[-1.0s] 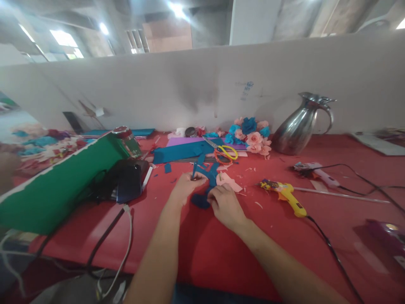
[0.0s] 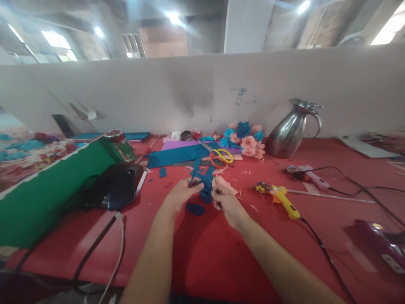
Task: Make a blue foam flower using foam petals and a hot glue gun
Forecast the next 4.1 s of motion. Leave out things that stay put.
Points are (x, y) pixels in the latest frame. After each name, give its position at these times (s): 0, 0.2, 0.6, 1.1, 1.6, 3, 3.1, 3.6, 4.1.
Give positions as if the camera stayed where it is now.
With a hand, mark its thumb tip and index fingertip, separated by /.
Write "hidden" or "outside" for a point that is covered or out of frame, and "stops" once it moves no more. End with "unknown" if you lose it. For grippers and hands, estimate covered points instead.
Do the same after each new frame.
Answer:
rolled blue foam bud on a stick: (192, 177) (191, 178) (187, 178) (193, 180) (190, 186) (192, 179) (193, 179) (193, 179) (189, 176)
left hand: (206, 184)/(203, 184) (205, 189)/(202, 184) (202, 189)/(200, 188) (206, 193)/(204, 195) (198, 197)/(192, 197) (209, 190)/(210, 190) (209, 191)/(210, 189) (208, 189)/(209, 186) (207, 184)/(204, 188)
right hand: (210, 193)/(215, 195) (211, 191)/(217, 194) (211, 191)/(218, 194) (208, 196)/(210, 197) (212, 191)/(217, 194) (212, 192)/(212, 196) (211, 192)/(211, 195) (212, 192)/(210, 194) (209, 200)/(209, 201)

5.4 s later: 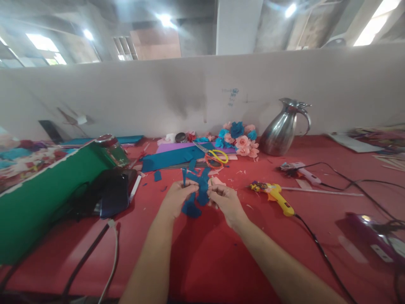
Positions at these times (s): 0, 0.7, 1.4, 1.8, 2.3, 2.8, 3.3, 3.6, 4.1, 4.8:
yellow hot glue gun: (274, 193) (274, 193) (274, 193) (274, 193) (274, 193) (275, 200) (276, 208) (269, 209) (271, 210) (269, 181)
rolled blue foam bud on a stick: (184, 178) (186, 179) (170, 178) (191, 179) (230, 184) (230, 192) (232, 193) (232, 194) (233, 194) (209, 178)
blue foam petal: (203, 196) (202, 196) (187, 192) (205, 194) (239, 202) (236, 209) (238, 208) (238, 209) (238, 208) (222, 183)
left hand: (200, 187)/(200, 188) (203, 183)/(201, 185) (192, 180)/(188, 181) (208, 186)/(207, 187) (234, 200)/(234, 199) (231, 206)/(230, 205) (232, 209)/(232, 207) (232, 209)/(232, 208) (232, 208)/(232, 207) (222, 183)/(219, 182)
right hand: (207, 191)/(206, 193) (209, 191)/(208, 194) (204, 195)/(202, 196) (209, 188)/(210, 191) (278, 196)/(284, 194) unknown

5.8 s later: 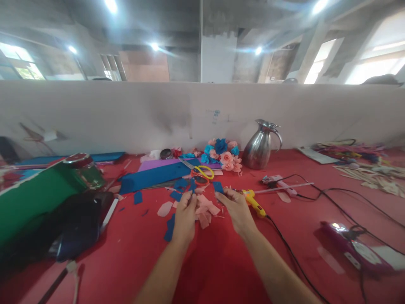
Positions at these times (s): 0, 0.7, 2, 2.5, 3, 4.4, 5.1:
rolled blue foam bud on a stick: (193, 187) (202, 188) (210, 196) (215, 199) (214, 195) (213, 194) (216, 197)
blue foam petal: (218, 187) (217, 193) (216, 199) (220, 202) (219, 196) stops
left hand: (198, 194)/(200, 195) (204, 197)/(200, 197) (206, 201)/(206, 199) (211, 203)/(210, 203) stops
right hand: (215, 193)/(215, 195) (220, 197)/(221, 203) (217, 202)/(219, 208) (220, 196)/(217, 203) (225, 189)/(219, 199) (218, 200)/(215, 199) (220, 195)/(216, 201)

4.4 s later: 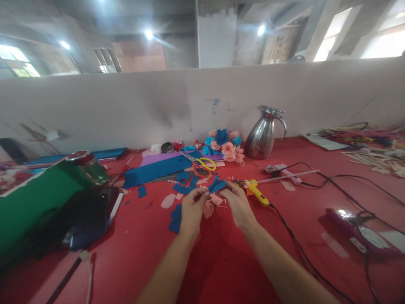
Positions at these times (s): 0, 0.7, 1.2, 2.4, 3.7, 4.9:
rolled blue foam bud on a stick: (214, 185) (217, 188) (218, 189) (218, 188) (207, 182) (205, 183)
blue foam petal: (219, 186) (219, 187) (219, 188) (218, 187) (207, 181) (205, 182)
left hand: (210, 193)/(209, 193) (212, 194)/(210, 191) (214, 196)/(213, 189) (216, 196)/(212, 195) (210, 192)/(207, 191) (200, 189)/(197, 182)
right hand: (219, 191)/(215, 190) (221, 186)/(217, 192) (222, 186)/(219, 193) (222, 185)/(219, 187) (214, 194)/(214, 192) (207, 200)/(203, 200)

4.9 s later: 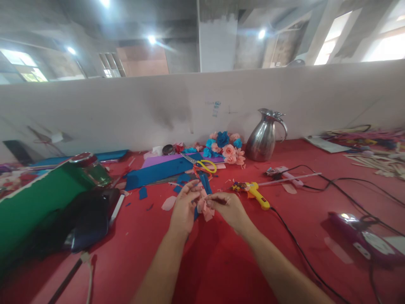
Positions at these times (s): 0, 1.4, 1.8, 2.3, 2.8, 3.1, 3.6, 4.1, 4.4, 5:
rolled blue foam bud on a stick: (206, 185) (204, 187) (203, 186) (203, 186) (201, 188) (200, 189) (204, 191) (209, 194) (209, 191) (208, 189)
blue foam petal: (206, 184) (204, 186) (203, 185) (203, 185) (201, 187) (200, 188) (204, 191) (209, 194) (209, 191) (208, 189)
left hand: (200, 191)/(197, 185) (208, 196)/(200, 184) (210, 197)/(205, 187) (209, 196)/(206, 193) (209, 199)/(206, 195) (209, 203)/(206, 191) (210, 200)/(207, 202) (211, 202)/(207, 202) (212, 200)/(210, 198) (211, 199)/(209, 197)
right hand: (207, 202)/(203, 202) (207, 203)/(204, 208) (208, 206)/(206, 209) (206, 205)/(205, 207) (204, 208)/(204, 211) (203, 209)/(203, 213) (203, 207)/(200, 208) (203, 206)/(208, 213) (206, 204)/(208, 211) (208, 204)/(212, 211)

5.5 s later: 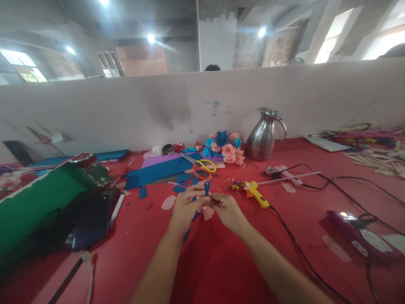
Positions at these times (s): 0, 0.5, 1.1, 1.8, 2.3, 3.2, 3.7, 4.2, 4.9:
yellow hot glue gun: (252, 191) (252, 191) (252, 191) (252, 191) (252, 191) (252, 191) (251, 190) (246, 191) (236, 192)
blue foam petal: (207, 188) (206, 186) (204, 184) (204, 181) (213, 184) (214, 183) (205, 182) stops
left hand: (210, 199)/(209, 198) (209, 197)/(208, 195) (209, 196)/(211, 193) (206, 193)/(206, 192) (213, 195)/(212, 197) (215, 195)/(213, 196) (204, 191)/(203, 195) (202, 192)/(201, 194) (203, 194)/(202, 197)
right hand: (207, 203)/(215, 211) (206, 201)/(207, 210) (205, 200)/(204, 208) (209, 196)/(207, 199) (212, 193)/(208, 195) (214, 194)/(210, 195) (258, 197)/(260, 194) unknown

